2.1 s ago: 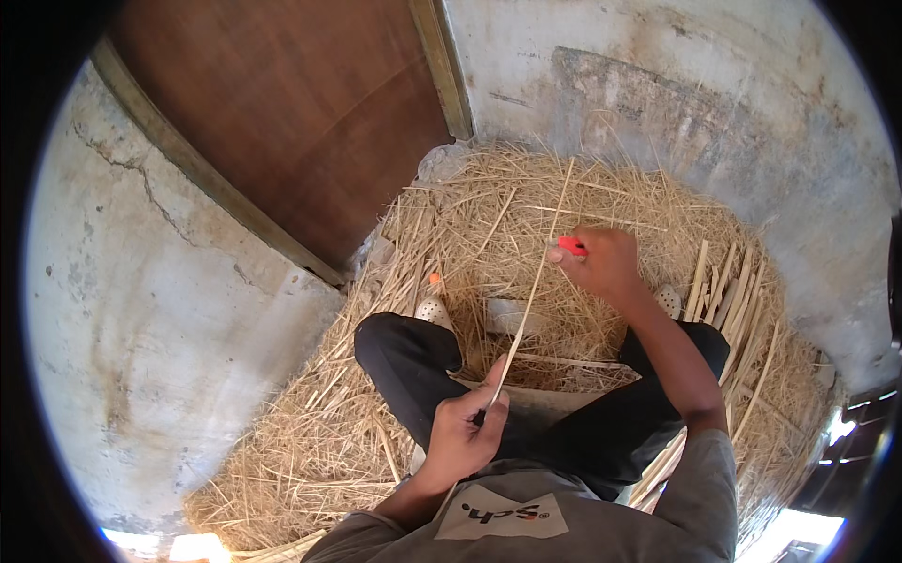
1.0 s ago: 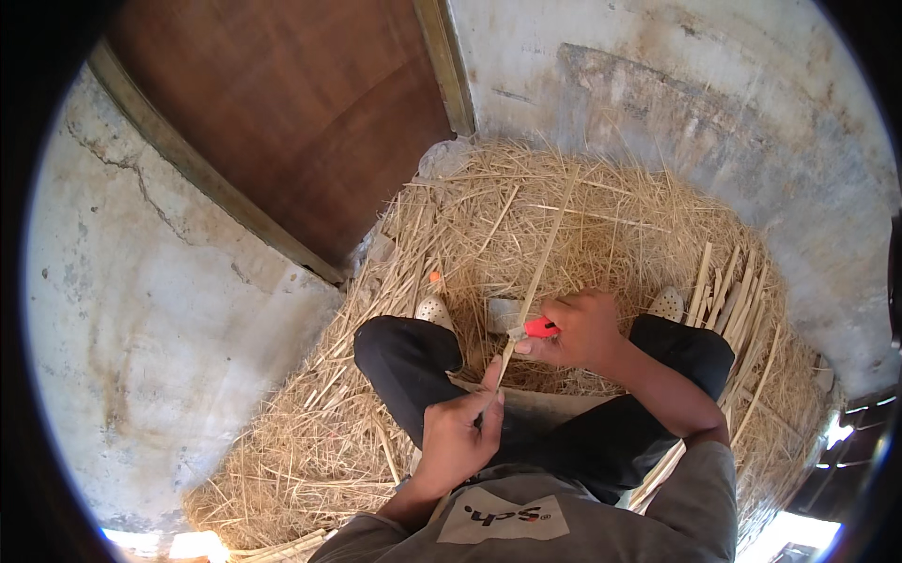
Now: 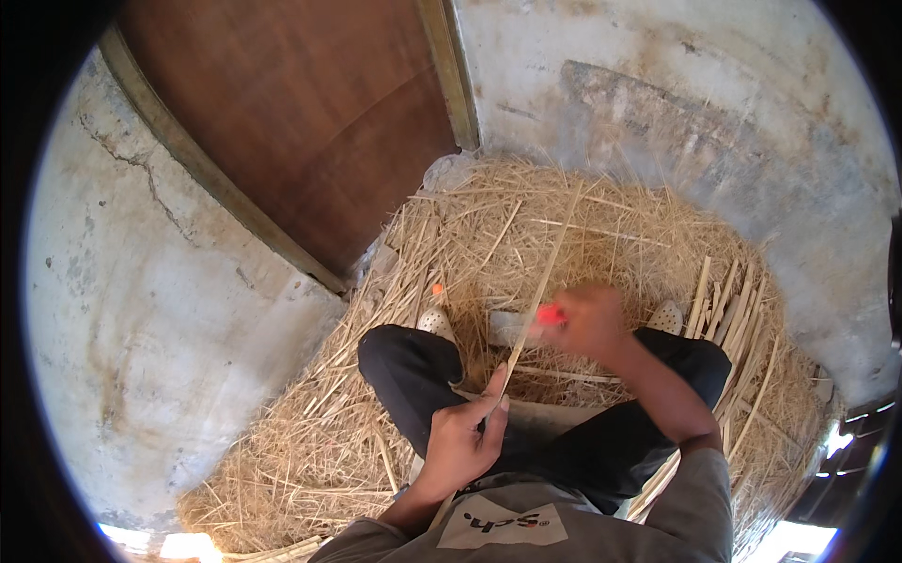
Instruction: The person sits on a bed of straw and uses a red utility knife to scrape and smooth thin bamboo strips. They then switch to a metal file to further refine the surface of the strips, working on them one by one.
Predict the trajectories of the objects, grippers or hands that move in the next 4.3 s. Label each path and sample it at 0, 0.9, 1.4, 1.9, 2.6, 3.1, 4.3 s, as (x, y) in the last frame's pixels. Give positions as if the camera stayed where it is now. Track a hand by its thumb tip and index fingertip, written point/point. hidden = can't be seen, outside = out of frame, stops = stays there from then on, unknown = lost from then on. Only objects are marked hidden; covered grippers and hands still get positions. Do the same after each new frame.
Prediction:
red utility knife: (551, 314) (573, 292) (574, 299) (582, 265) (639, 203) (573, 282) (560, 289)
long thin bamboo strip: (517, 349) (531, 345) (519, 335) (528, 340) (552, 353) (519, 345) (522, 337)
left hand: (501, 406)/(503, 389) (507, 408)/(511, 382) (499, 396)/(504, 363) (510, 407)/(509, 369) (520, 430)/(527, 402) (500, 406)/(506, 372) (505, 411)/(509, 372)
right hand: (527, 328)/(565, 314) (548, 306)/(589, 289) (549, 314)/(586, 300) (554, 282)/(590, 275) (624, 187)/(641, 208) (536, 308)/(578, 298) (529, 313)/(575, 295)

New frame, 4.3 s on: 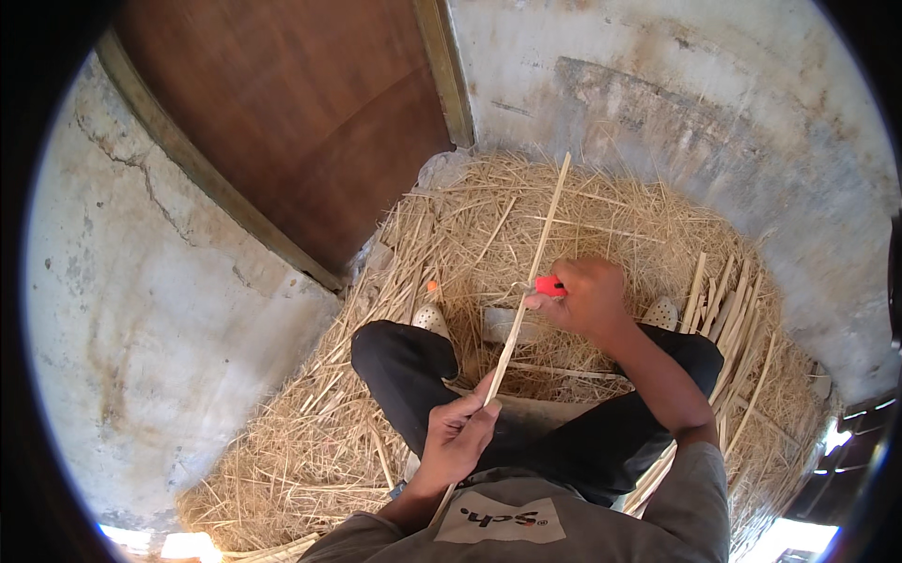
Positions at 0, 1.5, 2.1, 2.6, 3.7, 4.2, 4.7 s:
red utility knife: (551, 287) (589, 237) (626, 222) (535, 320) (543, 333) (565, 290) (564, 301)
long thin bamboo strip: (513, 335) (529, 351) (505, 353) (538, 345) (514, 345) (518, 354) (521, 350)
left hand: (495, 409)/(500, 370) (500, 425)/(508, 387) (478, 418)/(490, 388) (494, 394)/(525, 385) stops
right hand: (520, 311)/(566, 294) (557, 251)/(594, 252) (604, 206)/(621, 236) (518, 332)/(551, 318) (522, 339)/(564, 321) (537, 305)/(576, 297) (531, 322)/(576, 309)

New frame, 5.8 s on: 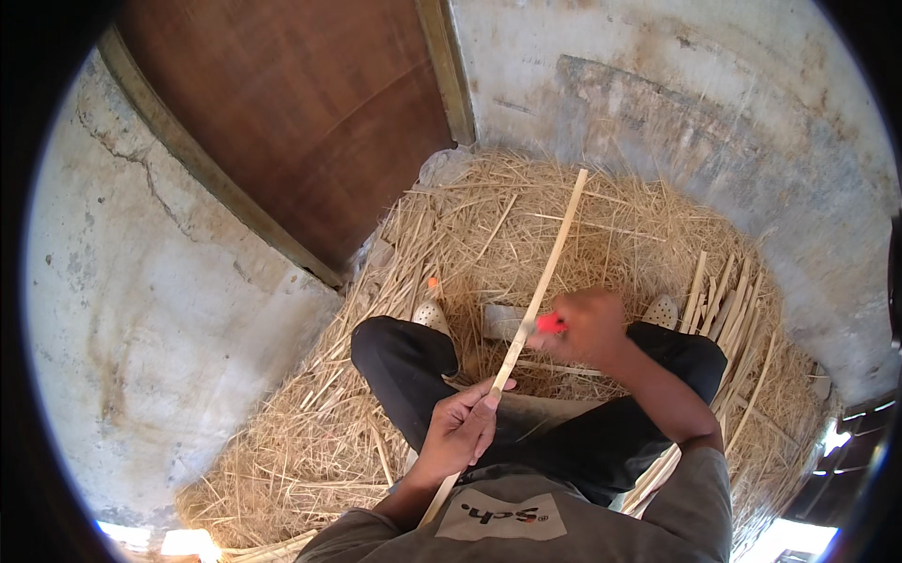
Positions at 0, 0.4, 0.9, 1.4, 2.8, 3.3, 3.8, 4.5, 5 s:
red utility knife: (551, 324) (550, 320) (550, 309) (595, 239) (568, 273) (651, 199) (572, 278) (564, 304) (624, 206)
long thin bamboo strip: (514, 352) (514, 347) (509, 346) (526, 351) (510, 350) (534, 367) (516, 353) (517, 351) (532, 350)
left hand: (492, 397)/(513, 383) (490, 391)/(514, 384) (485, 394)/(510, 385) (493, 409)/(518, 399) (493, 398)/(511, 382) (499, 422)/(517, 404) (490, 401)/(508, 382) (487, 399)/(514, 385) (491, 415)/(517, 408)
right hand: (528, 332)/(571, 316) (523, 334)/(569, 314) (526, 322)/(569, 304) (567, 254)/(605, 255) (538, 302)/(572, 291) (624, 190)/(639, 212) (533, 310)/(573, 300) (544, 297)/(584, 290) (608, 201)/(631, 215)

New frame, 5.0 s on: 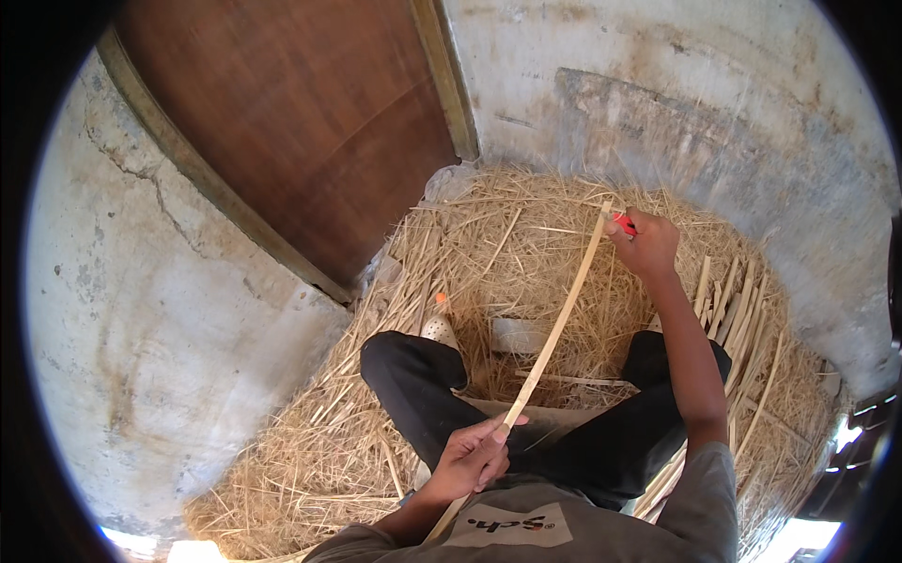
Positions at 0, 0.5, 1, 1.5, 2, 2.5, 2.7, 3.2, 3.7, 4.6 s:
red utility knife: (626, 225) (550, 342) (565, 311) (583, 283) (555, 333) (591, 274) (572, 309) (652, 217) (556, 313) (584, 272)
long thin bamboo strip: (538, 370) (504, 361) (523, 359) (531, 352) (524, 361) (532, 364) (528, 368) (554, 402) (511, 364) (527, 370)
left hand: (500, 434)/(525, 425) (489, 410)/(498, 382) (513, 414)/(511, 381) (506, 417)/(511, 388) (506, 423)/(511, 393) (507, 431)/(514, 395) (504, 433)/(511, 397) (510, 460)/(518, 423) (499, 423)/(501, 388) (510, 439)/(514, 401)
right hand: (610, 221)/(633, 233) (531, 349)/(570, 332) (539, 332)/(576, 318) (548, 313)/(580, 302) (535, 340)/(574, 322) (563, 287)/(593, 287) (555, 305)/(589, 298) (625, 208)/(640, 237) (524, 342)/(566, 327) (558, 283)/(591, 276)

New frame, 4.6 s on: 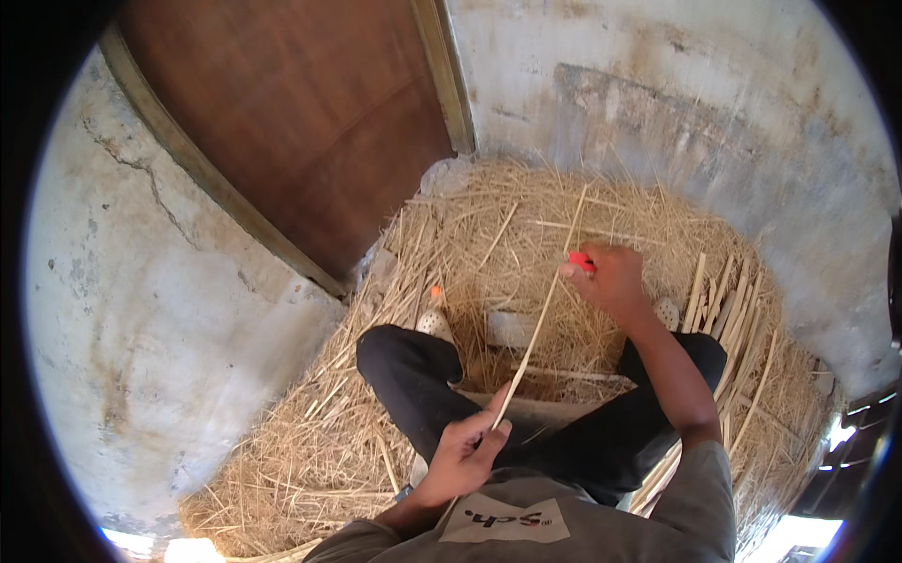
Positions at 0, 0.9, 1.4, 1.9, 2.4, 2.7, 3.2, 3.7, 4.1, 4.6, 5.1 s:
red utility knife: (582, 262) (608, 267) (561, 284) (622, 231) (623, 237) (597, 260) (579, 271) (569, 275) (537, 327) (526, 334) (534, 305)
long thin bamboo strip: (526, 359) (430, 341) (506, 333) (551, 310) (554, 301) (553, 209) (384, 246) (543, 286) (522, 315) (509, 322) (510, 324)
left hand: (508, 429)/(512, 391) (428, 344)/(444, 349) (512, 320)/(526, 327) (497, 392)/(510, 401) (507, 380)/(519, 382) (548, 324)/(557, 319) (541, 293)/(540, 242) (513, 348)/(524, 344) (510, 352)/(523, 341) (500, 363)/(508, 351) (498, 371)/(501, 354)
right hand: (556, 272)/(589, 267) (584, 255)/(608, 279) (537, 270)/(534, 285) (606, 207)/(599, 220) (606, 211)/(595, 224) (564, 257)/(563, 258) (588, 273)/(576, 250) (553, 288)/(575, 272) (517, 339)/(550, 323) (508, 339)/(544, 326) (517, 306)/(552, 298)

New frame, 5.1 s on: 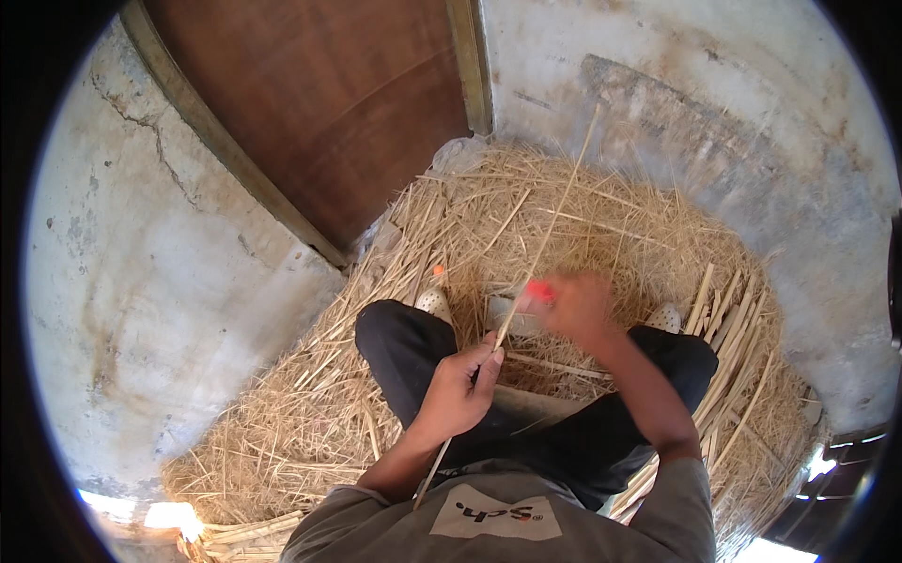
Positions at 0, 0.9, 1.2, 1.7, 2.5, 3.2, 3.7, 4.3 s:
red utility knife: (540, 291) (537, 305) (554, 282) (581, 262) (617, 200) (593, 243) (570, 280) (573, 260)
long thin bamboo strip: (514, 308) (517, 300) (525, 301) (533, 300) (546, 303) (497, 303) (541, 285) (538, 290)
left hand: (498, 356)/(501, 339) (497, 360)/(504, 338) (504, 362)/(510, 344) (501, 374)/(504, 360) (497, 401)/(505, 387) (460, 386)/(478, 390) (517, 318)/(525, 338) (520, 322)/(517, 335)
right hand: (523, 291)/(558, 286) (506, 325)/(549, 311) (523, 310)/(565, 299) (547, 282)/(587, 280) (601, 191)/(630, 206) (671, 192)/(672, 214) (540, 301)/(576, 286) (546, 280)/(581, 277)

